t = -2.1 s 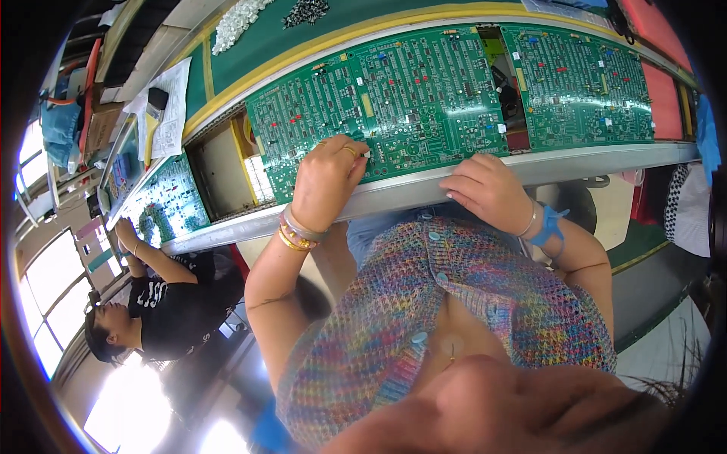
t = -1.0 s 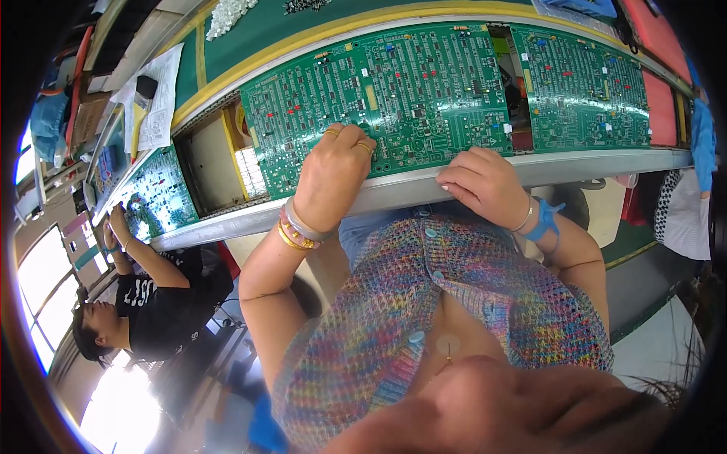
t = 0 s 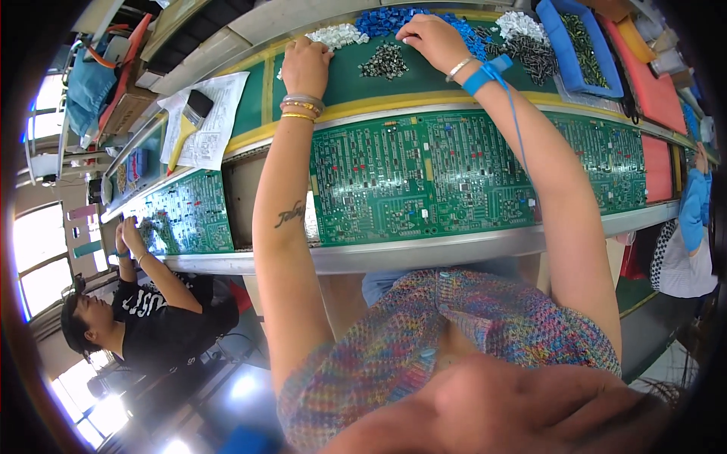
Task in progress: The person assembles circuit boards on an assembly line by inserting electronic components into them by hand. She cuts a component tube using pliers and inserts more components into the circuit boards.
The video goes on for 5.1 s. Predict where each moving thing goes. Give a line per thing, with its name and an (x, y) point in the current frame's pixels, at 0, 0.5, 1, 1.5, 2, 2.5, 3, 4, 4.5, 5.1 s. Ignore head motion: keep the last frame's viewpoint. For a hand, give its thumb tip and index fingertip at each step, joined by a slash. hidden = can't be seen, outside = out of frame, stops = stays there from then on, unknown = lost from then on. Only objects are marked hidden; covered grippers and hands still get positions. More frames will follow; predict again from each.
small white connector: (349, 116) (324, 54) (318, 107) (314, 162) (318, 159) (317, 161) (316, 164) (319, 164) (321, 160) (324, 160)
small blue component: hidden (391, 42) (358, 113) (335, 140) (326, 148) (327, 150) hidden hidden hidden hidden
small blue component: hidden hidden hidden hidden hidden hidden (390, 35) (357, 126) (351, 136) (347, 137)
left hand: (332, 53)/(326, 52) (325, 60)/(324, 56) (310, 172)/(309, 162) (313, 165)/(316, 159) (316, 164)/(319, 155) (315, 162)/(306, 150) (315, 165)/(309, 157) (319, 163)/(311, 153) (323, 162)/(313, 150) (329, 164)/(316, 149)
right hand: (406, 40)/(403, 38) (395, 43)/(398, 39) (365, 111)/(363, 105) (340, 142)/(340, 137) (332, 147)/(334, 143) (334, 138)/(333, 133) (397, 40)/(397, 37) (361, 130)/(359, 121) (357, 140)/(352, 134) (352, 136)/(355, 132)

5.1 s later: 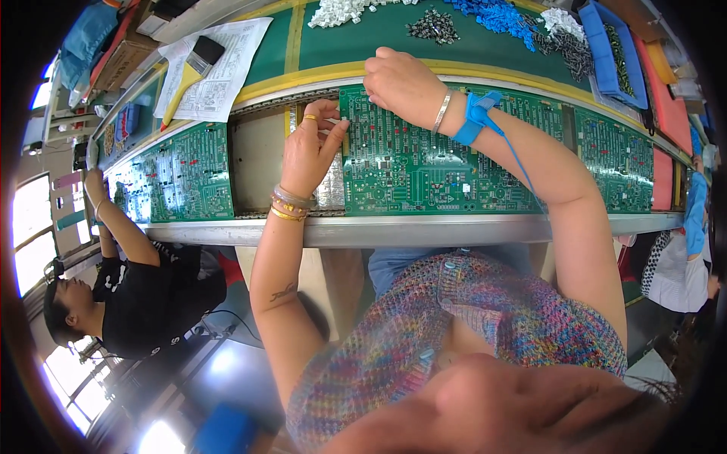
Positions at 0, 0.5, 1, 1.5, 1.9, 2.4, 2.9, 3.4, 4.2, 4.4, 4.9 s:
long clear plastic component tube: hidden hidden hidden hidden hidden hidden outside (501, 172) (523, 208) (514, 202) (522, 210)
left hand: (348, 124)/(334, 107) (348, 123)/(334, 104) (340, 125)/(330, 104) (349, 73)/(341, 55) unknown
right hand: (376, 97)/(380, 92) (396, 86)/(394, 80) (558, 218)/(566, 226) (549, 218)/(554, 217) (553, 192)/(555, 186) (548, 106)/(539, 99) (610, 23)/(573, 8) (559, 247)/(545, 240) unknown

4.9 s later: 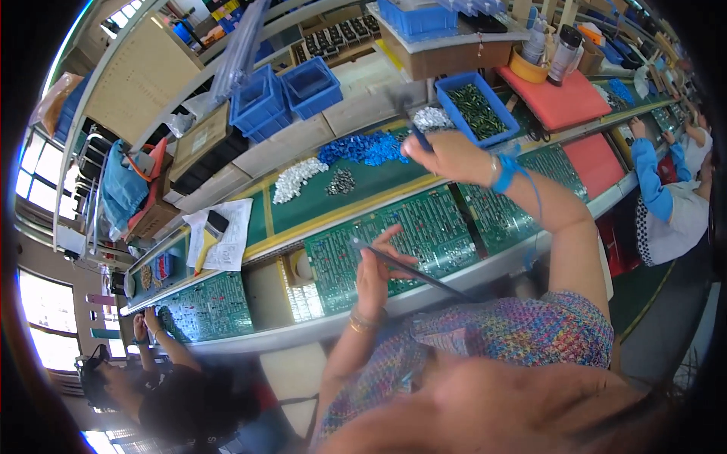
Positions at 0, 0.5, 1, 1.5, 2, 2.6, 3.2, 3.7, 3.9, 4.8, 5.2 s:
long clear plastic component tube: (415, 274) (439, 266) (439, 274) (434, 272) (434, 276) (363, 236) (397, 228) (384, 177) (378, 167) (448, 138) (517, 133)
blue-handled pliers: (413, 127) (455, 216) (441, 232) (437, 233) (475, 119) (489, 122) stops
left hand: (361, 248)/(399, 255) (403, 240)/(436, 253) (403, 248)/(439, 265) (399, 246)/(431, 258) (336, 246)/(373, 248) (255, 254)/(277, 241) (303, 237)/(326, 222) (269, 233)/(280, 227) (269, 234)/(281, 227) (266, 236)/(275, 228) (264, 237)/(271, 231)
right hand: (409, 150)/(411, 152) (458, 262)/(439, 214) (468, 235)/(434, 211) (459, 231)/(440, 210) (477, 128)/(482, 109) (425, 239)/(424, 223) (408, 235)/(402, 219) (333, 206)/(327, 204) (318, 209)/(312, 208) (384, 182)/(373, 180) (459, 158)/(449, 154)

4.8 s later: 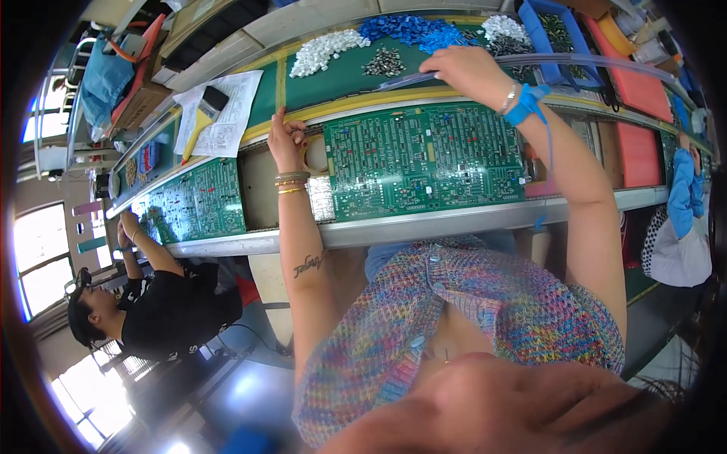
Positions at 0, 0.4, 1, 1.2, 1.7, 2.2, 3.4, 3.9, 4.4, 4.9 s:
long clear plastic component tube: (534, 59) (606, 94) (623, 145) (604, 156) (565, 114) (569, 54) (505, 184) (511, 218) (514, 220) (516, 222)
left hand: (275, 114)/(286, 107) (272, 116)/(281, 109) (271, 116)/(279, 110) (270, 117)/(278, 109) (269, 118)/(278, 111) (267, 119)/(274, 110) (463, 172)/(471, 154) (462, 193)/(471, 185) unknown
right hand: (442, 77)/(429, 70) (535, 85)/(525, 75) (570, 113)/(563, 100) (568, 125)/(564, 111) (515, 92)/(508, 78) (495, 61)/(485, 57) (510, 196)/(503, 172) (562, 47)/(562, 45) (557, 57)/(568, 67) (571, 50)/(584, 63)

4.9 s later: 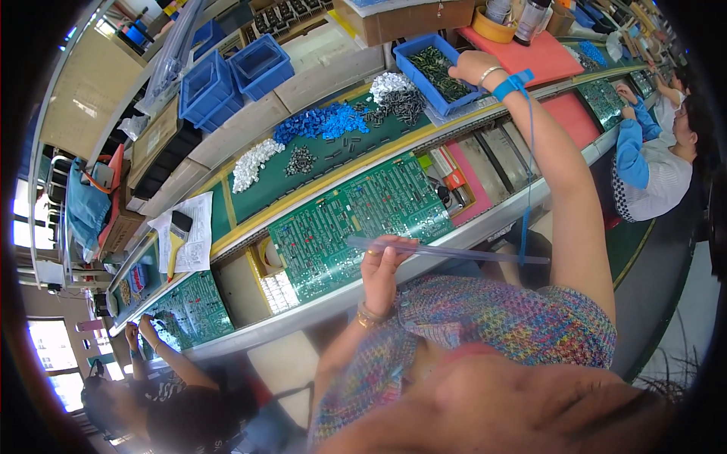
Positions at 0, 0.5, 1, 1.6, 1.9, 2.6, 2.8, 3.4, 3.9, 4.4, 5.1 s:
long clear plastic component tube: (449, 252) (427, 243) (397, 241) (414, 248) (432, 251) stops
blue-handled pliers: (461, 77) outside outside hidden hidden outside outside hidden hidden hidden hidden
left hand: (392, 249)/(399, 238) (380, 243)/(387, 232) (349, 248)/(353, 235) (360, 250)/(366, 238) (374, 245)/(383, 234) (371, 244)/(380, 233) (371, 242)/(379, 232) (410, 236)/(419, 226) unknown
right hand: (452, 72)/(470, 76) outside outside (391, 9)/(393, 7) (436, 74)/(435, 71) (433, 75)/(433, 76) (438, 71)/(441, 72) (409, 191)/(406, 182) (394, 209)/(395, 205) (389, 206)/(393, 208) (389, 210)/(393, 213)

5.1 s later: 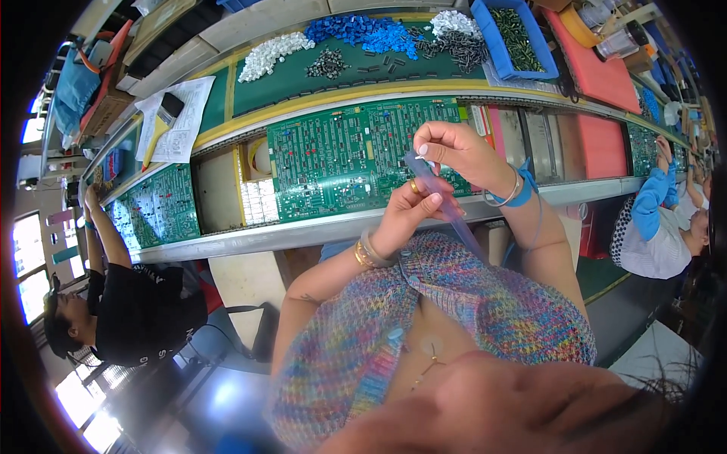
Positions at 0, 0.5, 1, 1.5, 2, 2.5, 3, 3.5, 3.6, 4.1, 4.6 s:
long clear plastic component tube: (448, 207) (447, 207) (450, 208) (335, 129) hidden hidden hidden hidden hidden hidden hidden
black IC chip: hidden hidden hidden hidden hidden hidden hidden hidden hidden (329, 63) (343, 97)
left hand: (437, 195)/(449, 188) (441, 202)/(453, 194) (443, 202)/(455, 197) (114, 196)/(123, 116) (272, 178)/(284, 155) (261, 191)/(269, 173) (291, 183)/(295, 177) (351, 74)/(350, 68) (358, 66)/(359, 62) (327, 67)/(331, 59) (335, 94)/(354, 84)
right hand: (420, 151)/(423, 156) (418, 156)/(408, 167) (424, 161)/(415, 171) (539, 172)/(542, 146) unknown

